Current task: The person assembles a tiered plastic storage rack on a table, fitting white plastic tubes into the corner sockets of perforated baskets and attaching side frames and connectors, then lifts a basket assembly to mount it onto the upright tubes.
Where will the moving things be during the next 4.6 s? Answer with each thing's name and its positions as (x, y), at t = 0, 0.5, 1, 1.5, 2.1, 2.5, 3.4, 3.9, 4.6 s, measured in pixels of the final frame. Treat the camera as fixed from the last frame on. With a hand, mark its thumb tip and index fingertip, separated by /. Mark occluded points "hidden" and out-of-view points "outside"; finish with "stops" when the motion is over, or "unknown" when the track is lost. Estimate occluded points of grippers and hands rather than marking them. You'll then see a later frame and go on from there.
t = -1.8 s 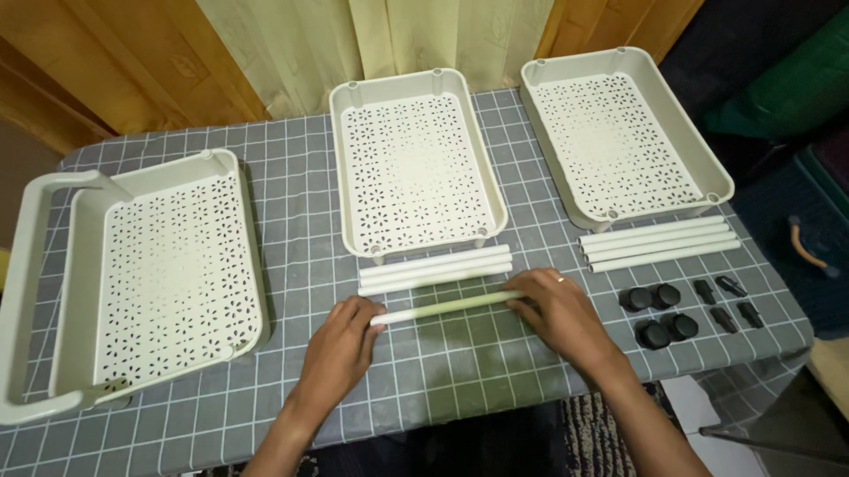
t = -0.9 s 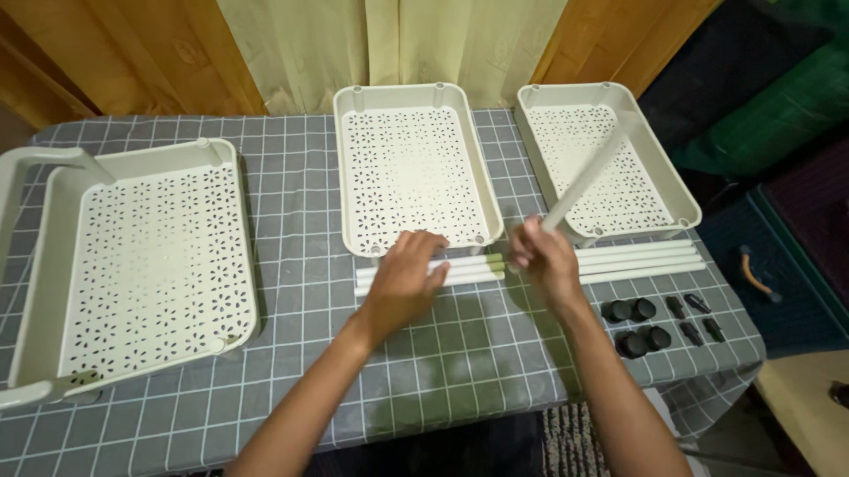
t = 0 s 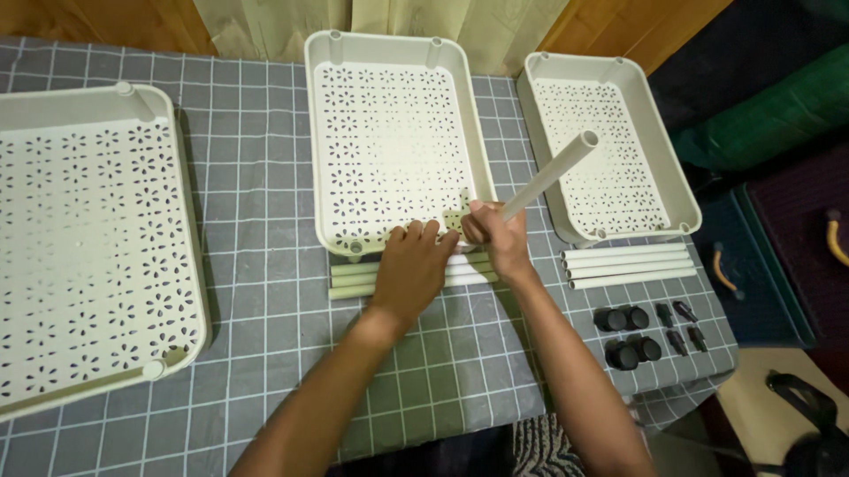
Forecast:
white plastic tube: (448, 281) (448, 281) (448, 281) (448, 281) (448, 281) (448, 281) (448, 281) (420, 299) (413, 320)
left hand: (447, 250)/(450, 238) (446, 252)/(449, 238) (452, 250)/(448, 242) (450, 255)/(450, 242) (451, 249)/(449, 246) (446, 251)/(446, 244) (451, 266)/(447, 244) (333, 308)/(331, 289) (342, 309)/(344, 293)
right hand: (478, 202)/(494, 232) (477, 204)/(493, 234) (506, 176)/(511, 213) (502, 188)/(519, 223) (511, 174)/(503, 202) (507, 167)/(505, 212) (501, 213)/(520, 192) (489, 292)/(490, 277) (440, 311)/(436, 284)

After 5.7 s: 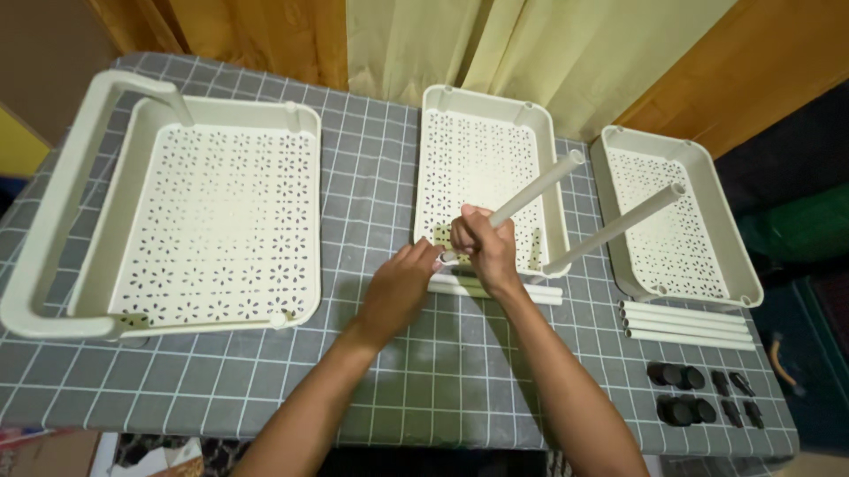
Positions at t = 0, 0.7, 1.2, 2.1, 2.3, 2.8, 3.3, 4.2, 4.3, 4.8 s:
white plastic tube: (614, 229) (614, 229) (614, 229) (614, 229) (614, 229) (614, 229) (614, 229) (614, 229) (614, 229) (586, 218)
white plastic tube: (515, 205) (496, 215) (495, 221) (489, 218) (501, 221) (480, 217) (479, 222) (472, 209) (472, 209) (450, 193)
left hand: (436, 269)/(441, 251) (439, 272)/(439, 260) (429, 281)/(437, 266) (426, 268)/(438, 258) (422, 273)/(439, 259) (424, 268)/(438, 260) (427, 272)/(435, 264) (414, 240)/(415, 237) (409, 233)/(405, 225) (416, 222)/(409, 223)
right hand: (470, 206)/(476, 240) (451, 217)/(463, 251) (447, 223)/(461, 256) (462, 198)/(471, 237) (470, 204)/(484, 243) (451, 208)/(466, 237) (455, 205)/(455, 246) (539, 265)/(540, 262) (569, 269)/(573, 270) (543, 231)/(549, 224)

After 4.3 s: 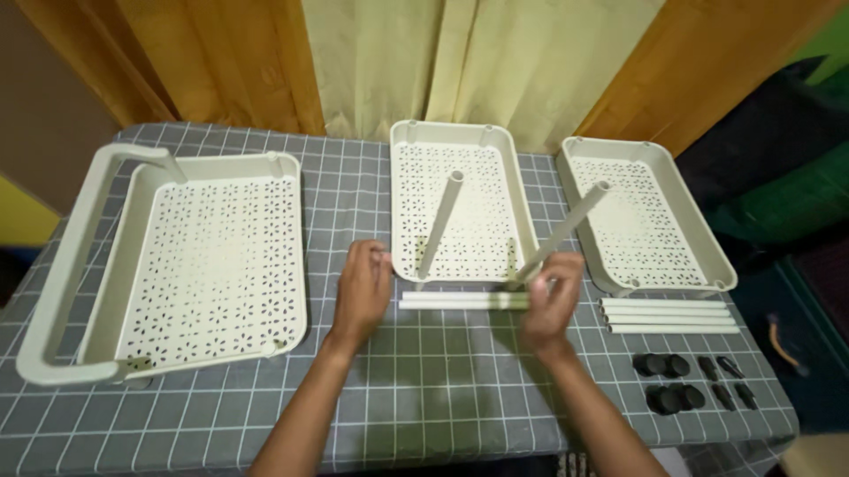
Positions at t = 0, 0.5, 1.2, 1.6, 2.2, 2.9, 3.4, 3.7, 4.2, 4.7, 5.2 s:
white perforated basket: (460, 205) (456, 205) (471, 174) (456, 183) (456, 239) (462, 227) (463, 189) (457, 196) (464, 228) (466, 259) (469, 259)
white plastic tube: (561, 233) (552, 223) (569, 228) (501, 218) (288, 166) (354, 20) (415, 15) (414, 43) (422, 75) (426, 101) (429, 100)
white plastic tube: (439, 225) (426, 216) (418, 141) (364, 103) (320, 60) (477, 10) (519, 26) (510, 51) (516, 83) (523, 110) (526, 110)
left hand: (385, 255)/(381, 248) (395, 245)/(390, 247) (405, 241)/(400, 234) (400, 233)/(393, 221) (331, 201)/(349, 209) (321, 195)/(365, 214) (400, 221)/(403, 196) (394, 228)/(397, 207) (396, 254)/(401, 235) (394, 286)/(398, 260) (411, 365)/(394, 350)
right hand: (535, 271)/(541, 272) (521, 242)/(527, 235) (534, 241)/(536, 236) (549, 231)/(547, 245) (555, 196)/(577, 156) (551, 204)/(550, 208) (533, 195)/(539, 200) (523, 206)/(528, 211) (527, 236)/(534, 245) (533, 267)/(537, 276) (551, 361)/(549, 361)

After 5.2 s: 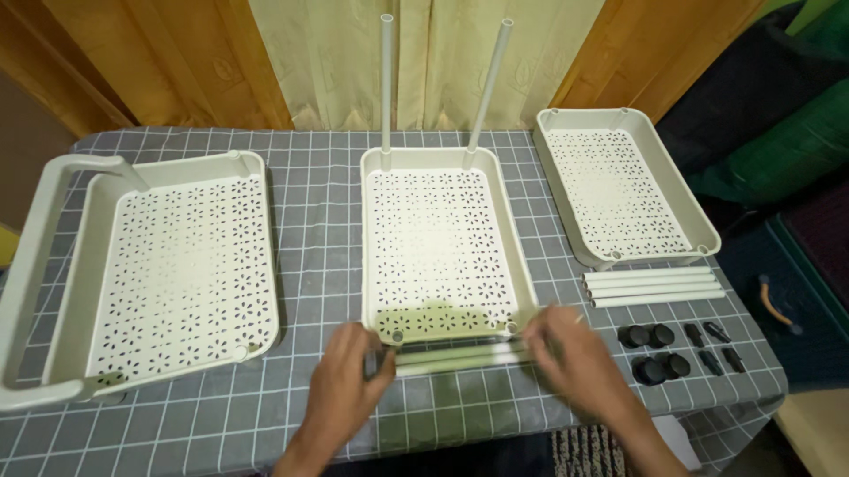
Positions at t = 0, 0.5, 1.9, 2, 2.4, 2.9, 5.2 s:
white plastic tube: (462, 363) (451, 366) (582, 290) (581, 294) (555, 286) (545, 270) (540, 275)
left hand: (392, 357)/(374, 343) (400, 381)/(397, 362) (482, 341)/(493, 330) (484, 341)/(493, 330) (484, 341)/(489, 331) (487, 330)/(492, 319) (437, 318)/(415, 282)
right hand: (535, 341)/(534, 340) (497, 379)/(495, 359) (532, 287)/(538, 318) (530, 289)/(537, 324) (514, 290)/(529, 320) (527, 271)/(526, 272) unknown

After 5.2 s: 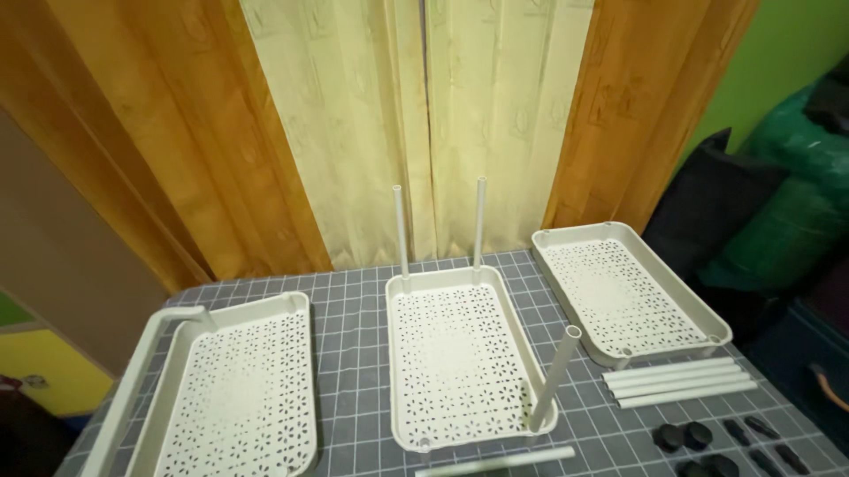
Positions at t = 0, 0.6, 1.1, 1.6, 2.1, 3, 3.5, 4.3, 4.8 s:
white perforated basket: (463, 358) (463, 358) (463, 358) (463, 358) (463, 358) (463, 358) (463, 358) (454, 333) (453, 333)
white plastic tube: (479, 225) (479, 225) (479, 225) (479, 225) (479, 225) (479, 225) (479, 225) (470, 210) (470, 210)
white plastic tube: (553, 379) (554, 379) (551, 374) (556, 394) (560, 388) (557, 396) (558, 390) (544, 349) (537, 346)
left hand: (463, 431)/(439, 397) (522, 440)/(518, 428) (528, 423)/(529, 414) (528, 438)/(522, 427) (529, 452)/(523, 443) (527, 434)/(522, 427) (524, 447)/(519, 444) (503, 408)/(511, 402) (463, 447)/(468, 435)

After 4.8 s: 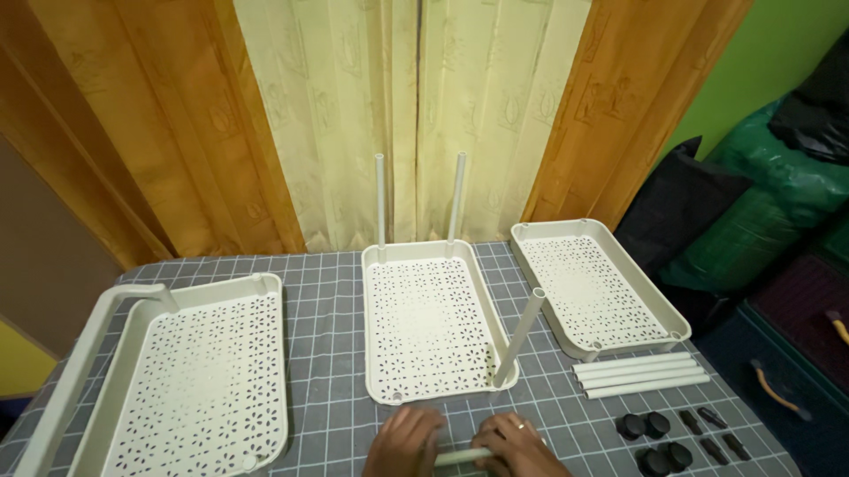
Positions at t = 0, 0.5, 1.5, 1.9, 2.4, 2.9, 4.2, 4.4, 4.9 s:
white plastic tube: (460, 456) (415, 389) (412, 322) (415, 336) (424, 333) (415, 346) stops
left hand: (435, 433)/(441, 422) (338, 370)/(355, 356) (403, 403)/(396, 390) (402, 405)/(397, 395) (407, 409)/(400, 391) (401, 412)/(400, 398) stops
right hand: (478, 464)/(474, 443) (438, 411)/(443, 387) (387, 331)/(406, 357) (389, 343)/(407, 371) (391, 345)/(411, 372) (385, 357)/(404, 383) (390, 335)/(396, 363) stops

